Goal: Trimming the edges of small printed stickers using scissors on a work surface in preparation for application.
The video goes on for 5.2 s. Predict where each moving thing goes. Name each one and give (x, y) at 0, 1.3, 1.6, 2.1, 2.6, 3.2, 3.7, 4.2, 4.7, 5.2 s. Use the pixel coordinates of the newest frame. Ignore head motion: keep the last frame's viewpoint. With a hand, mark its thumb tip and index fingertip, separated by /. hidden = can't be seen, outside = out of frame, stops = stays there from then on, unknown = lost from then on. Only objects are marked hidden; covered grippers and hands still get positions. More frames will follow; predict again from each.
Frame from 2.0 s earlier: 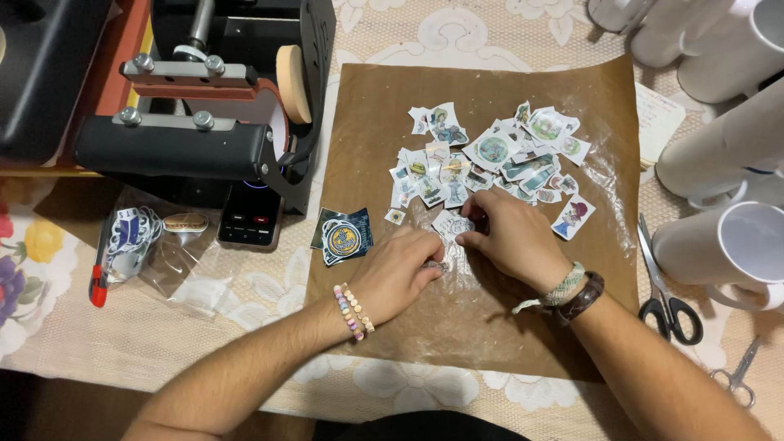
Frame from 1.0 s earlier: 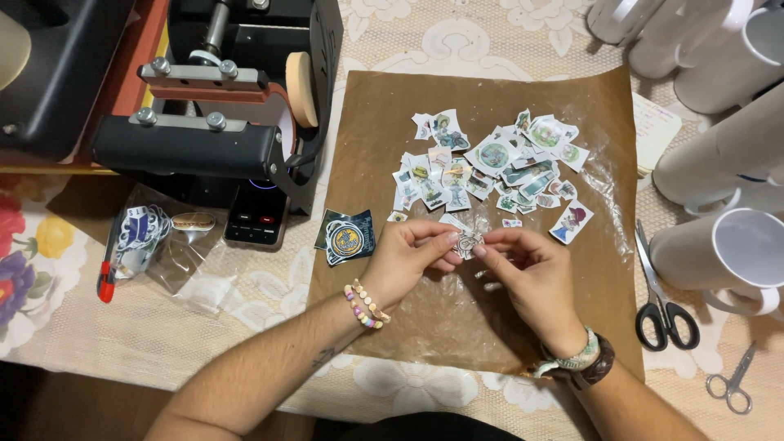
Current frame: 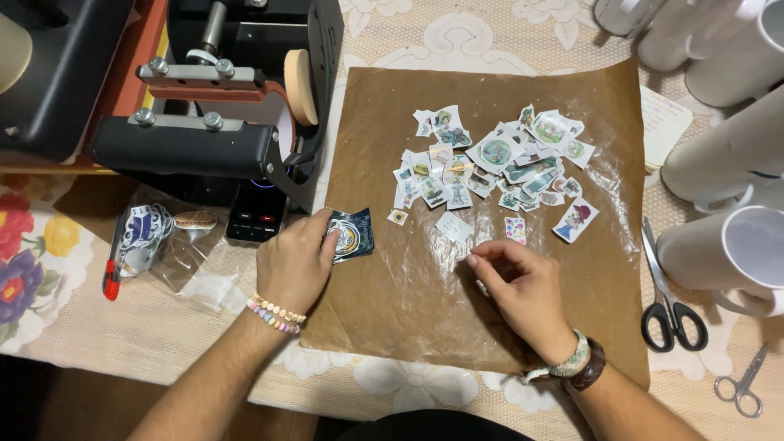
round green sticker: (496, 152) (496, 152) (496, 152) (496, 152) (487, 148) (505, 273) (487, 302) (489, 285) (392, 281) (387, 274)
red-haired character sticker: (575, 219) (566, 226) (559, 216) (547, 200) stops
pale square sticker: (454, 227) (454, 227) (458, 221) (451, 211) stops
left hand: (336, 235)/(332, 215) (420, 233)/(433, 214) (428, 234)/(436, 213) (479, 302)/(474, 234) (476, 330)/(484, 263) (481, 313)/(469, 258) (480, 286)/(483, 284) (471, 272)/(472, 268) (386, 270)/(392, 285) (379, 264)/(391, 275)
right hand: (471, 257)/(475, 249) (542, 249)/(569, 207) (518, 261)/(552, 211) (562, 153)/(564, 138) (501, 149)/(508, 139) (535, 287)/(538, 270) (560, 307)/(556, 281) (523, 342)/(516, 309) (487, 331)/(518, 247) (440, 325)/(462, 235)

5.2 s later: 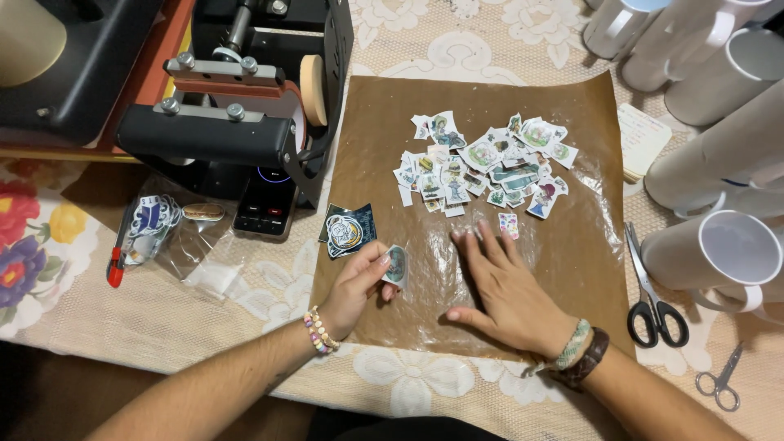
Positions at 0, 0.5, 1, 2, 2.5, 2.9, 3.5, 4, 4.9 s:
black-handled scissors: (648, 293) (648, 293) (648, 293) (648, 293) (645, 291) (659, 297) (531, 266) (524, 273) (537, 261)
round green sticker: (394, 265) (393, 263) (476, 221) (480, 280) (466, 256) (482, 263) (481, 265) (484, 271) (480, 262)
left hand: (385, 257)/(395, 269) (384, 255)/(394, 268) (470, 207)/(468, 209) (479, 261)/(466, 264) (458, 263)/(461, 242) (478, 274)/(477, 273) (497, 285)/(499, 261) (486, 270)/(489, 264) (495, 273)/(493, 264)
right hand: (442, 317)/(465, 231) (426, 316)/(441, 229) (408, 323)/(423, 238) (503, 402)/(488, 369) (643, 326)/(666, 291) (642, 337)/(655, 298) (487, 289)/(514, 281) (480, 291)/(507, 284) (496, 271)/(516, 278)

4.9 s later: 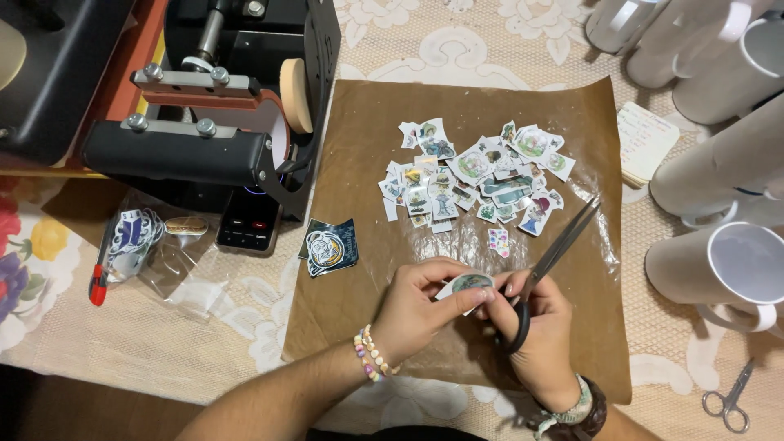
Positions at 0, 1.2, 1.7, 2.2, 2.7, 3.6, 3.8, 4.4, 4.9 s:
black-handled scissors: (532, 283) (524, 240) (528, 195) (520, 206) (515, 215) stops
round green sticker: (468, 289) (501, 205) (506, 157) (498, 174) (495, 189) (493, 187) (493, 186) (494, 191) (485, 188)
left hand: (486, 296)/(485, 285) (512, 200)/(505, 221) (517, 149)/(507, 177) (510, 168)/(502, 189) (505, 180)/(504, 193) (505, 174)/(501, 188) (505, 176)/(501, 190) (509, 183)/(505, 193) (507, 188)/(501, 195)
right hand: (488, 291)/(510, 298) (475, 265)/(500, 273) (485, 219)/(510, 227) (483, 230)/(506, 237) (474, 238)/(493, 239) (480, 237)/(495, 239) (479, 236)/(495, 238) (484, 239)/(499, 238) (481, 242)/(494, 242)

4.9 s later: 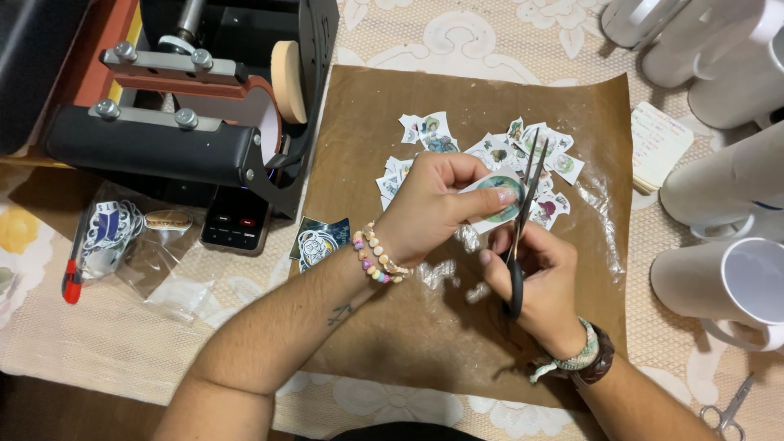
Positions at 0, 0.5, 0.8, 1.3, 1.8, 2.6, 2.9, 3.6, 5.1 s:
left hand: (519, 201)/(511, 208) (499, 198)/(491, 201) (498, 201)/(491, 203) (524, 195)/(518, 191) (529, 185)/(513, 201) (525, 202)/(522, 207) (524, 207)/(521, 207) (517, 216)/(509, 210) (528, 202)/(515, 225)

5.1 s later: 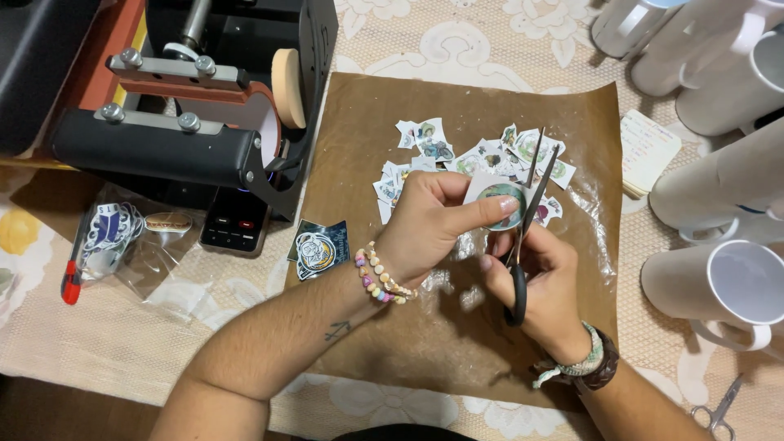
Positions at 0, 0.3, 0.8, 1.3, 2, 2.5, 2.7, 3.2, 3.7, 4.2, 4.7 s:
black-handled scissors: (521, 233) (522, 235) (516, 236) (513, 238) (501, 240) (512, 235) (517, 235) (520, 239) (517, 240) (509, 242) (516, 239)
round green sticker: (500, 205) (500, 208) (495, 207) (490, 207) (478, 206) (490, 200) (495, 200) (498, 211) (493, 210) (482, 211) (490, 204)
left hand: (519, 203)/(507, 226) (519, 207)/(507, 224) (520, 220)/(512, 226) (512, 229)/(508, 224) (489, 226)/(489, 214) (501, 211)/(501, 193) (515, 197)/(512, 194) (519, 212)/(513, 217) (510, 215)/(506, 208) (500, 217)/(498, 205) (508, 217)/(509, 198)
right hand: (482, 259)/(500, 256) (483, 261)/(499, 258) (479, 262)/(498, 261) (477, 264)/(494, 262) (468, 268)/(483, 266) (477, 262)/(491, 260) (480, 261)/(495, 261) (482, 265)/(498, 263) (480, 266)/(497, 266) (473, 270)/(489, 269) (479, 265)/(495, 265)

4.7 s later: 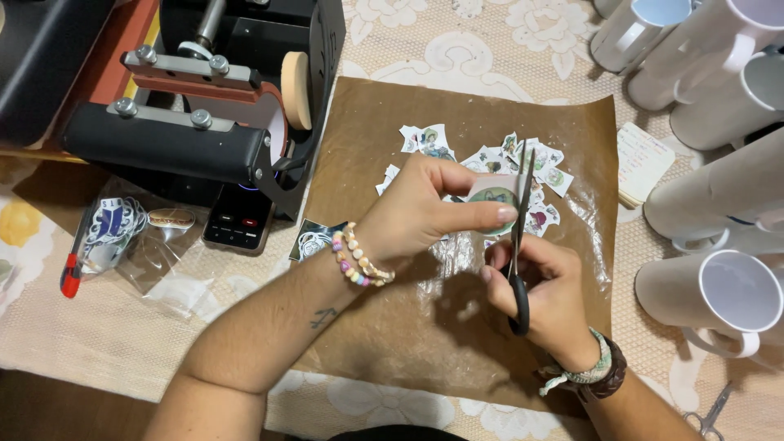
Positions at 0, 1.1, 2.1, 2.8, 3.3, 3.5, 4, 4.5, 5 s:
black-handled scissors: (516, 243) (522, 246) (512, 255) (520, 257) (530, 258) (532, 257) (531, 257) (528, 259) (523, 264)
round green sticker: (492, 207) (497, 221) (483, 227) (488, 224) (505, 230) (506, 233) (505, 233) (500, 231) (492, 234)
left hand: (510, 220)/(510, 202) (518, 225)/(513, 219) (502, 237)/(499, 229) (504, 235)/(508, 218) (520, 233)/(524, 229) (521, 234)/(523, 245) (521, 236)/(520, 244) (517, 238)/(514, 246) (509, 241)/(510, 238)
right hand: (479, 267)/(494, 267) (484, 273)/(501, 272) (478, 284)/(496, 285) (482, 286)/(500, 286) (489, 282)/(505, 285) (490, 279)/(508, 280) (492, 277)/(508, 286) (487, 282)/(504, 289) (486, 289)/(500, 293)

